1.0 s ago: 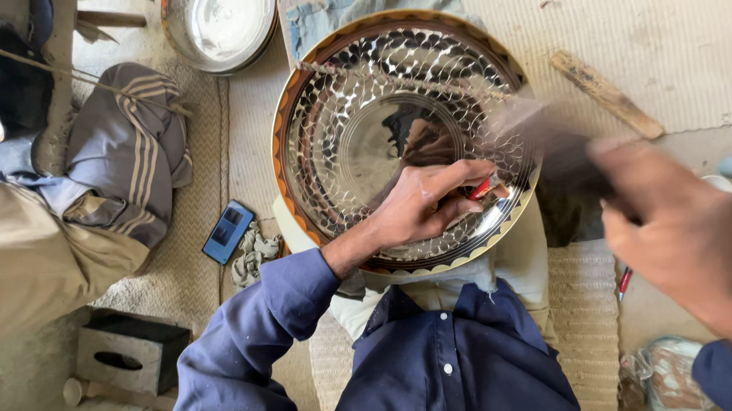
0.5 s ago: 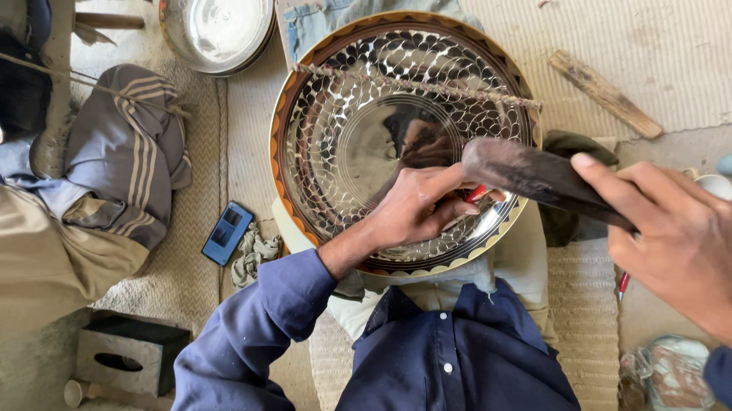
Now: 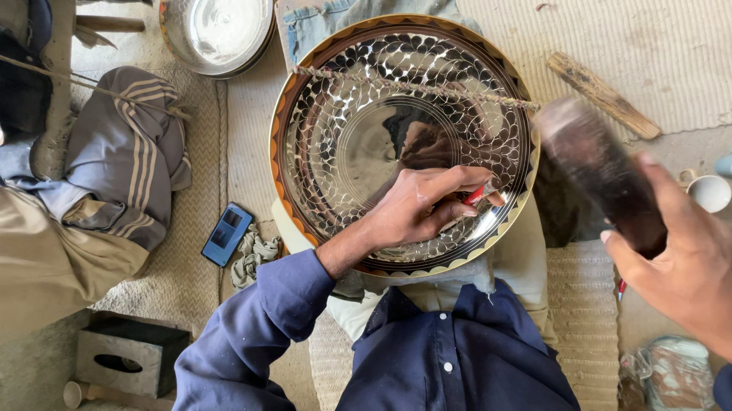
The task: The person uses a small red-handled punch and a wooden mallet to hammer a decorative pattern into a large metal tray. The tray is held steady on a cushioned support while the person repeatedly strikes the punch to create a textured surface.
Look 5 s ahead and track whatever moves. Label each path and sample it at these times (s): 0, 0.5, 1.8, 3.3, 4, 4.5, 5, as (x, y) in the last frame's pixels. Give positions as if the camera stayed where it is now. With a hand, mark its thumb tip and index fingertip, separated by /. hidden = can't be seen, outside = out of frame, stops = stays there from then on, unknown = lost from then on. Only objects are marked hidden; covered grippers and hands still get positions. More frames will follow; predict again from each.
small red-handled punch: (478, 194) (478, 197) hidden (455, 201) (455, 203) (458, 201) (460, 198)
dark wooden mallet: (600, 177) (570, 194) (629, 224) (550, 182) (532, 175) (552, 149) (583, 133)
left hand: (475, 217)/(488, 174) (472, 218)/(488, 175) outside (457, 224)/(453, 176) (458, 224)/(455, 176) (460, 223)/(459, 173) (462, 225)/(461, 175)
right hand: (616, 231)/(612, 174) (620, 231)/(631, 165) (540, 241)/(601, 210) (565, 239)/(582, 163) (596, 218)/(553, 155) (587, 215)/(570, 129) (583, 211)/(575, 122)

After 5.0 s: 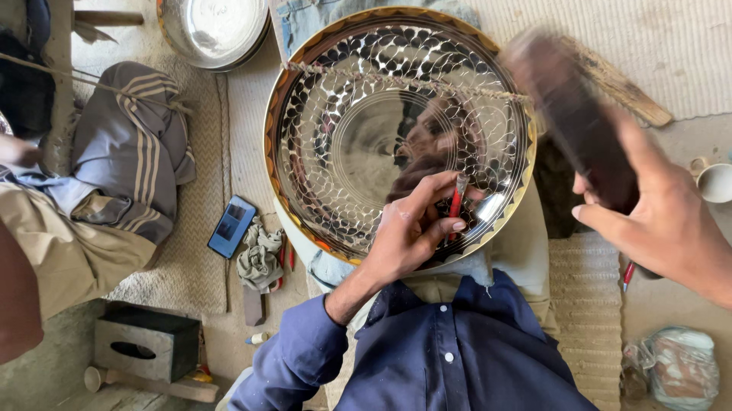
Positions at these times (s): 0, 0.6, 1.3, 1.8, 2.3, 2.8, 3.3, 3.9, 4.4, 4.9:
small red-handled punch: (456, 200) (457, 204) (447, 195) (458, 200) (459, 200) (460, 198) (463, 199) (362, 204) (373, 216) (446, 170)
dark wooden mallet: (581, 131) (522, 181) (553, 155) (597, 131) (547, 149) (589, 118) (570, 130) (609, 200) (622, 110) (651, 167)
left hand: (459, 227)/(457, 177) (461, 227)/(458, 181) (457, 215)/(444, 168) (461, 219)/(457, 176) (461, 220)/(456, 176) (461, 218)/(458, 173) (463, 222)/(459, 176) (379, 216)/(350, 179) (391, 223)/(362, 193) (452, 194)/(443, 149)
right hand: (582, 210)/(573, 120) (585, 213)/(554, 142) (584, 211)/(586, 129) (590, 196)/(623, 103) (600, 204)/(563, 129) (591, 200)/(572, 107) (588, 202)/(579, 110) (531, 229)/(563, 209) (536, 175)/(576, 156) (562, 240)/(612, 216)

